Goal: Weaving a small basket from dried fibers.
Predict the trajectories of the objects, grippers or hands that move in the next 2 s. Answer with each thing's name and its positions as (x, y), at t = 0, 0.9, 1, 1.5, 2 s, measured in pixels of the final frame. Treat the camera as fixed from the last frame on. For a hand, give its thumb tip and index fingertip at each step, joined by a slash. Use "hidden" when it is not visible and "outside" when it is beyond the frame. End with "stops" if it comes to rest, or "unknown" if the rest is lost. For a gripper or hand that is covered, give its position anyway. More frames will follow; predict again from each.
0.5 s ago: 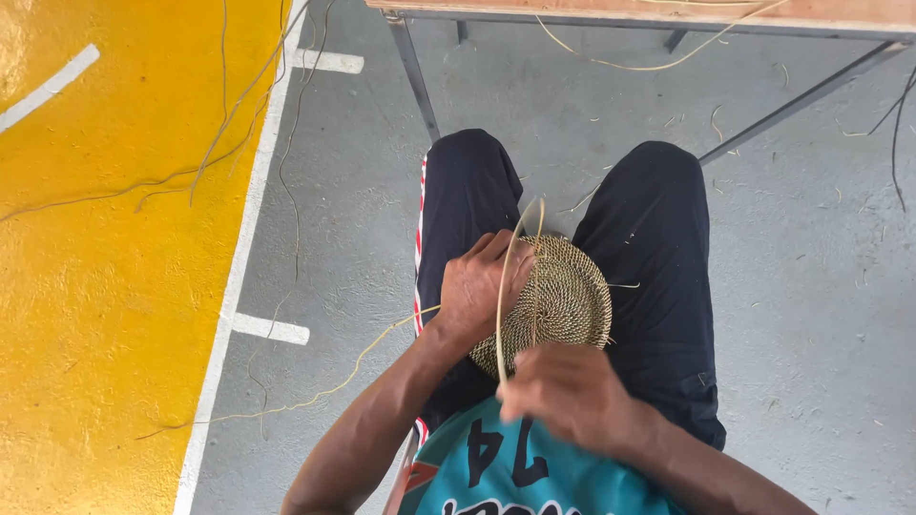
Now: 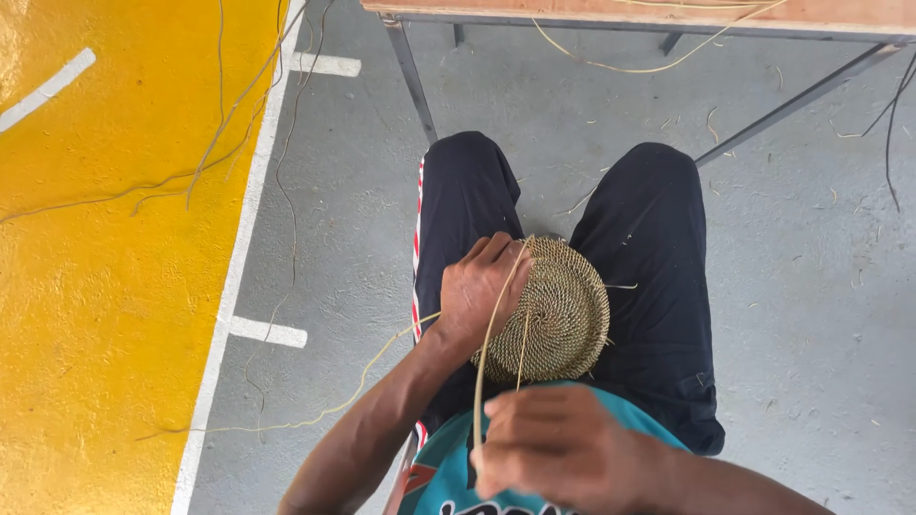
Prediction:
pale dried weaving fiber strand: (488, 332) (590, 110) (566, 107) (497, 174) (489, 171)
right hand: (483, 497)/(491, 458) (541, 230)/(539, 224) (534, 225)/(532, 218) (544, 263)/(547, 254) (534, 264)/(538, 255)

